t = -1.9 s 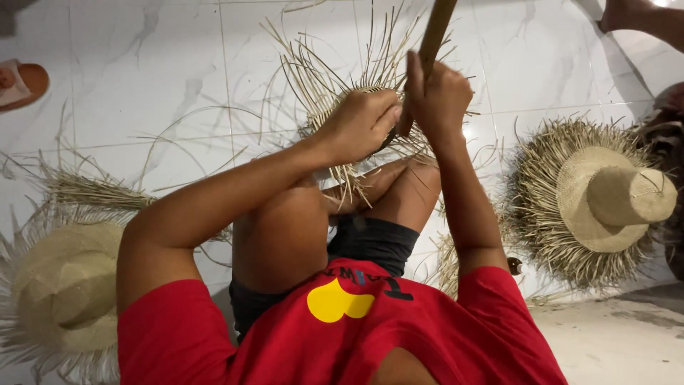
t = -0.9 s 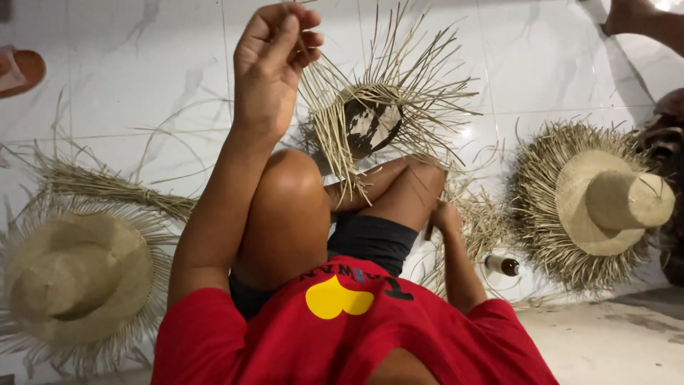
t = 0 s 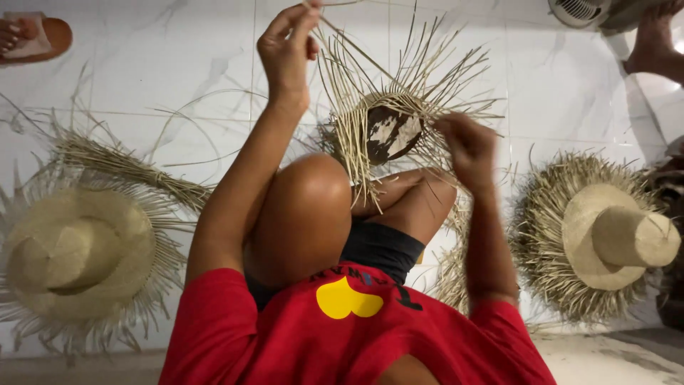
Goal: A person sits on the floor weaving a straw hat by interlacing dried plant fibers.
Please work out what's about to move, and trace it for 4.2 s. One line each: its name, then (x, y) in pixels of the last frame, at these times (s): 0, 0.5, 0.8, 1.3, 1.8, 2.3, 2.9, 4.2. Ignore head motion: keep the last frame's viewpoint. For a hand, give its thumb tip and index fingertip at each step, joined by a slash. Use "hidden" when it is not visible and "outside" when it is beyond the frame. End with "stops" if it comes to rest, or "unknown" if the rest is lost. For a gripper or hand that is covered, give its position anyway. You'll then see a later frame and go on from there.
single straw strand: (369, 59) (346, 76) (336, 84) (333, 102) (323, 111) hidden hidden hidden
left hand: (314, 18)/(315, 8) (304, 59)/(307, 58) (331, 85)/(333, 83) (325, 98)/(329, 96) (315, 106)/(318, 108) (327, 119)/(329, 117) (343, 118)/(343, 118) (342, 122)/(345, 121)
right hand: (443, 122)/(437, 120) (609, 60)/(591, 53) (341, 84)/(343, 90) (348, 111)/(347, 112) (358, 118)/(359, 116) (352, 119)/(355, 121) (370, 116)/(379, 126) (344, 112)/(359, 106)

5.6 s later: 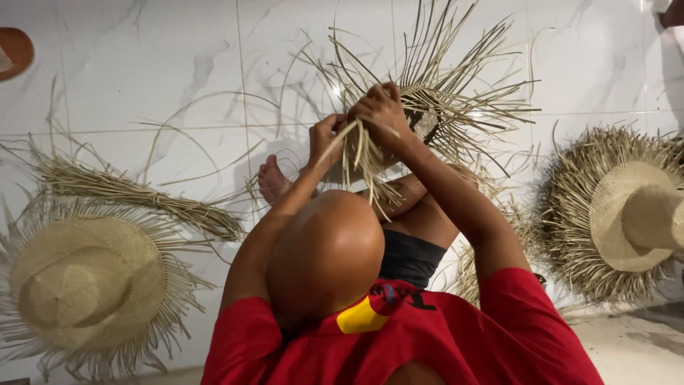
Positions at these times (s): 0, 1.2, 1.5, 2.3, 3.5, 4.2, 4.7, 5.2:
left hand: (348, 122)/(351, 119) (349, 117)/(348, 123) (354, 122)/(352, 123) (357, 115)/(354, 120) (363, 119)/(365, 120) (367, 117)/(369, 116) (373, 117)/(375, 116) (375, 114)/(369, 119)
right hand: (347, 116)/(356, 114) (353, 120)/(357, 123) (355, 113)/(359, 115) (356, 114)/(364, 117) (366, 108)/(375, 108) (374, 102)/(382, 106) (378, 102)/(383, 107) (374, 111)/(376, 112)

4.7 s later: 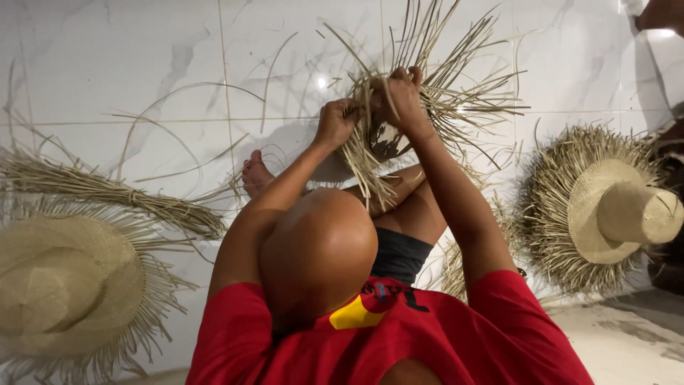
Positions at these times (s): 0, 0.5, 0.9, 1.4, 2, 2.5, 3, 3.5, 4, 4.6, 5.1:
partly woven straw hat on a mold: (388, 109) (391, 111) (391, 112) (394, 109) (394, 110) (396, 115) (389, 114) (372, 124) (373, 123) stops
left hand: (364, 112)/(366, 111) (366, 109)/(360, 114) (369, 105)/(367, 106) (368, 106)/(364, 105) (367, 105)/(364, 108) (369, 105)/(361, 103) (366, 99)/(356, 104) (301, 96)/(315, 103) (290, 115)/(296, 121) (325, 128)/(323, 125) (331, 119)/(330, 116)
right hand: (369, 96)/(374, 101) (366, 106)/(368, 106) (380, 93)/(383, 99) (381, 123)/(384, 123) (389, 158)/(387, 147) (401, 235)/(403, 232) (434, 215)/(435, 210) (362, 109)/(353, 102) (348, 119)/(348, 116) (351, 115)/(356, 114) (360, 104)/(366, 103)

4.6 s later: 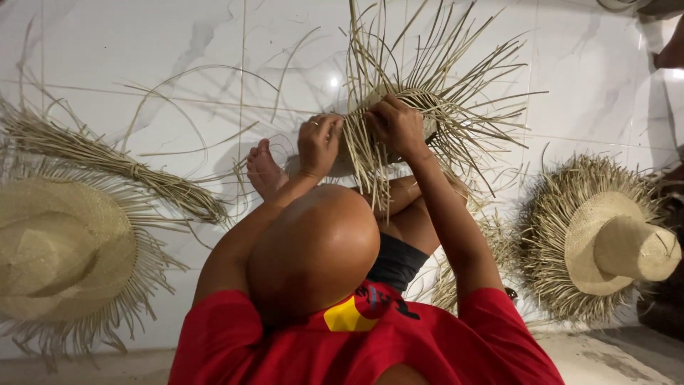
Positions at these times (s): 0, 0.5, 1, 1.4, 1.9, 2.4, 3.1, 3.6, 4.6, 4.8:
left hand: (342, 123)/(341, 120) (348, 115)/(347, 112) (346, 112)/(348, 110) (345, 113)/(349, 109) (349, 115)/(353, 109) (350, 109)/(352, 106) (355, 110)/(355, 109) (356, 106)/(352, 112) (360, 108)/(360, 108) (363, 105)/(359, 110)
right hand: (369, 114)/(374, 113) (379, 104)/(385, 103) (374, 118)/(366, 107) (350, 102)/(361, 102) (349, 98)/(360, 103) (354, 103)/(359, 110) (355, 97)/(362, 101) (357, 106)/(363, 115) (368, 99)/(374, 108) (367, 107)/(373, 115)

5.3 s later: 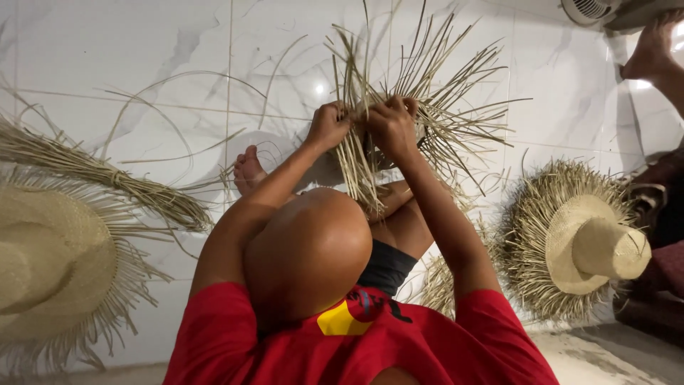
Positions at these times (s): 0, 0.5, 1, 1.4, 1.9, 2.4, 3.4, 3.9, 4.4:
partly woven straw hat on a mold: (385, 122) (388, 121) (389, 122) (390, 121) (403, 125) (410, 129) (397, 135) stops
left hand: (357, 112)/(351, 120) (358, 116)/(354, 119) (360, 114)/(356, 114) (363, 118)/(357, 123) (365, 115)/(358, 121) (366, 114)/(358, 119) (276, 110)/(264, 109) (250, 108)/(248, 108) (346, 101)/(352, 100)
right hand: (364, 115)/(367, 122) (361, 106)/(370, 112) (376, 125)/(379, 125) (361, 140)/(370, 145) (397, 200)/(398, 205) (383, 240)/(387, 236) (400, 189)/(387, 185) (439, 164)/(427, 165) (415, 153)/(409, 155)

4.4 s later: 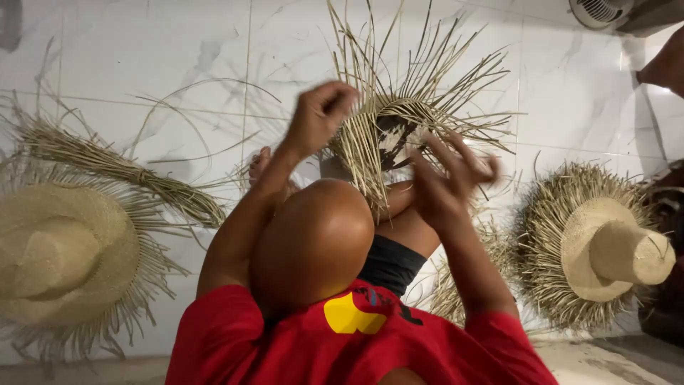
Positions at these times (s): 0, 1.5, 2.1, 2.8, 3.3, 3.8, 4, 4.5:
left hand: (348, 97)/(353, 96) (342, 118)/(343, 116) (340, 119)/(344, 116) (344, 117)/(347, 115) (350, 118)/(351, 116) (348, 120)/(350, 119) (351, 118)/(350, 121) (358, 118)/(351, 121)
right hand: (415, 146)/(408, 148) (357, 114)/(362, 114) (343, 110)/(350, 113) (343, 119)/(351, 121) (351, 112)/(358, 115) (356, 101)/(359, 102) (366, 120)/(372, 121) (347, 164)/(353, 163)

